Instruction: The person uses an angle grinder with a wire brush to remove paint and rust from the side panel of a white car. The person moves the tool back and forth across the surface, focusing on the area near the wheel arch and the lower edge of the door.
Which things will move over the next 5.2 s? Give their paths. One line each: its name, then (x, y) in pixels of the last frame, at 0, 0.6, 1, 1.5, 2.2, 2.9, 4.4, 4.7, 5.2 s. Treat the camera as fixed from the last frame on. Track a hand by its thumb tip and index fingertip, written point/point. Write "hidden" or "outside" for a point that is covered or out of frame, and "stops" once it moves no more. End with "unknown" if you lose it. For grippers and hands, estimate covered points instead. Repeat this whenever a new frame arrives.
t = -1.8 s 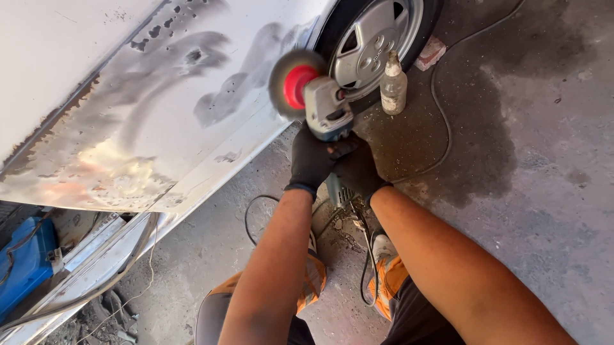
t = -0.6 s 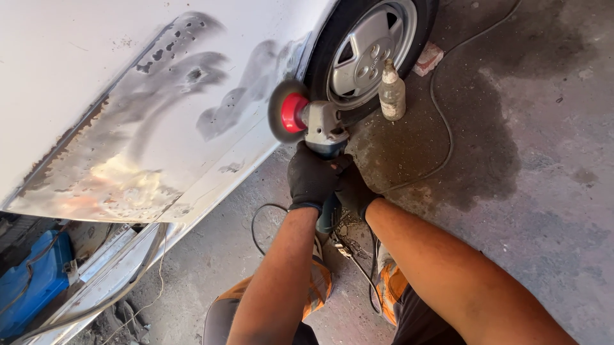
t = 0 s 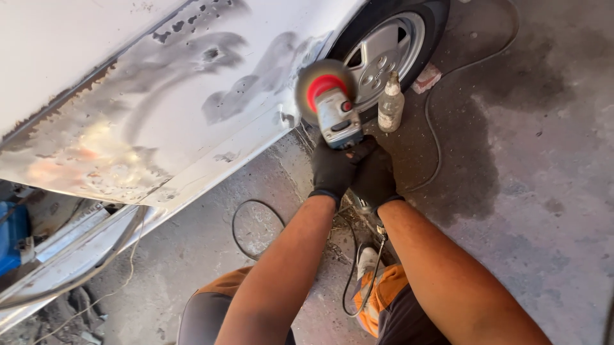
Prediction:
angle grinder with red wire cup brush: (342, 132) (350, 130) (349, 128) (350, 127) (348, 129) (348, 127) (338, 146) (335, 142) (351, 127)
right hand: (339, 155)/(358, 146) (345, 152)/(363, 142) (346, 148)/(364, 141) (344, 145)/(362, 141) (347, 143)/(359, 146) (352, 141)/(360, 135) (337, 163)/(352, 159) (342, 160)/(353, 157) (339, 144)/(352, 143)

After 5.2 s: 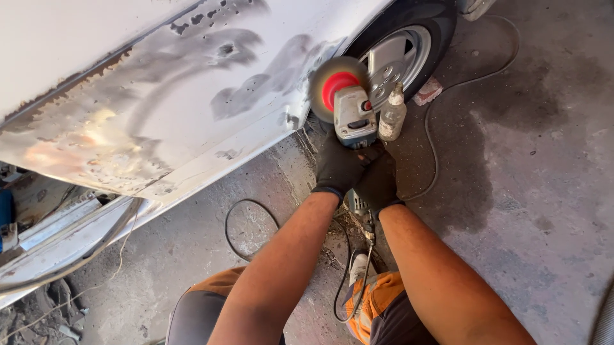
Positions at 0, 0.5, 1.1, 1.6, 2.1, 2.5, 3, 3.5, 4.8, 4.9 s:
angle grinder with red wire cup brush: (356, 132) (346, 127) (337, 134) (338, 139) (327, 154) (316, 163) (260, 159) (233, 141) stops
left hand: (383, 146)/(352, 131) (375, 138)/(347, 128) (369, 149)/(340, 137) (357, 166)/(334, 159) (347, 241)/(325, 217) (333, 255)/(322, 218) (298, 237)/(285, 204) (280, 226)/(264, 191) (280, 208)/(263, 175) (286, 212)/(268, 175)
right hand: (342, 148)/(355, 148) (336, 147)/(349, 148) (327, 151)/(338, 149) (336, 162)/(344, 160) (308, 197)/(318, 187) (307, 206)/(301, 187) (246, 204)/(252, 168) (210, 178)/(237, 147) (215, 184)/(230, 150) (197, 188)/(225, 146)

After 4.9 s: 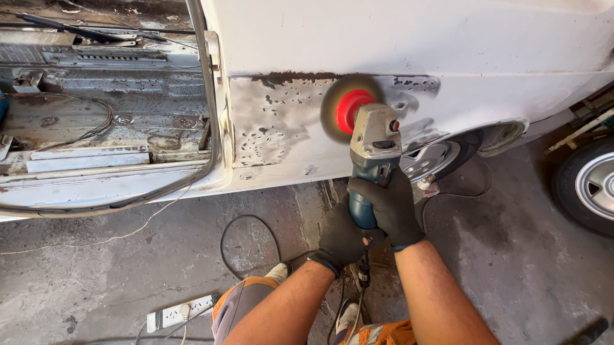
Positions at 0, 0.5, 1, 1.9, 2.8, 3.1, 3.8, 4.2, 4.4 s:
angle grinder with red wire cup brush: (374, 157) (367, 158) (365, 159) (257, 133) (237, 116) (253, 115) (301, 111) (328, 107) (340, 107)
left hand: (391, 230)/(364, 197) (393, 212)/(358, 198) (389, 238)/(362, 203) (228, 221)/(205, 178) (153, 183)/(147, 132) (172, 182)/(166, 130) (219, 175)/(215, 130) (251, 166)/(250, 123) (256, 165)/(257, 122)
right hand: (349, 182)/(362, 161) (341, 183)/(358, 163) (337, 184)/(358, 163) (222, 157)/(232, 143) (190, 129)/(184, 111) (206, 132)/(216, 96) (252, 127)/(263, 106) (282, 115)/(298, 96) (295, 114)/(313, 99)

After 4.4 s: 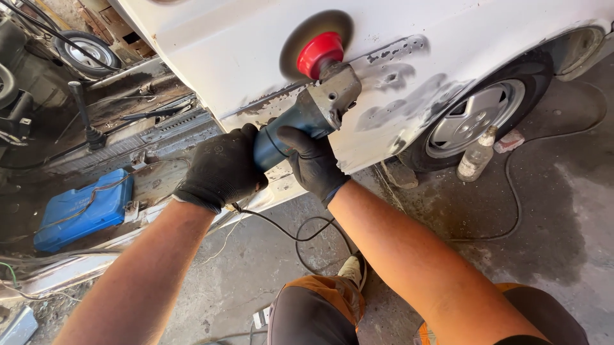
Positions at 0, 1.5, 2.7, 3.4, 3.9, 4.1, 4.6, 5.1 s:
angle grinder with red wire cup brush: (317, 107) (252, 172) (245, 148) (268, 137) (289, 128) (295, 124) (321, 111) (258, 148)
left hand: (257, 182)/(251, 146) (202, 236)/(190, 204) (200, 215)/(182, 179) (218, 201)/(205, 166) (237, 189)/(221, 159) (242, 187)/(227, 154) (256, 177)/(250, 143) (214, 211)/(200, 180)
right hand: (277, 129)/(292, 109) (212, 205)/(228, 174) (222, 170)/(221, 151) (243, 157)/(246, 134) (249, 154)/(257, 129) (253, 151)/(263, 127) (279, 132)/(289, 112) (225, 171)/(231, 151)

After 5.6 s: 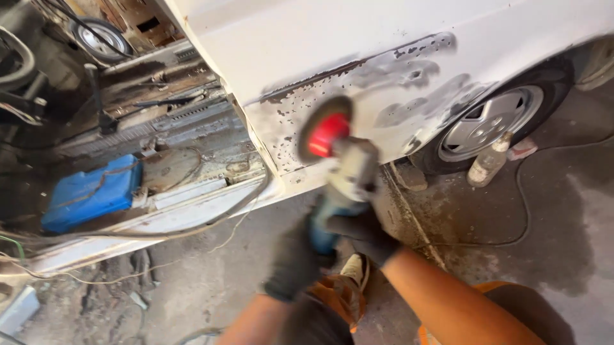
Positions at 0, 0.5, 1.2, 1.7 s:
angle grinder with red wire cup brush: (346, 187) (403, 188) (329, 163) (347, 154)
left hand: (332, 254)/(315, 199) (415, 260)/(401, 228) (375, 211)/(354, 192) (380, 208)/(365, 188)
right hand: (331, 225)/(334, 182) (386, 216)/(388, 201) (314, 191)/(332, 161) (333, 183)/(339, 162)

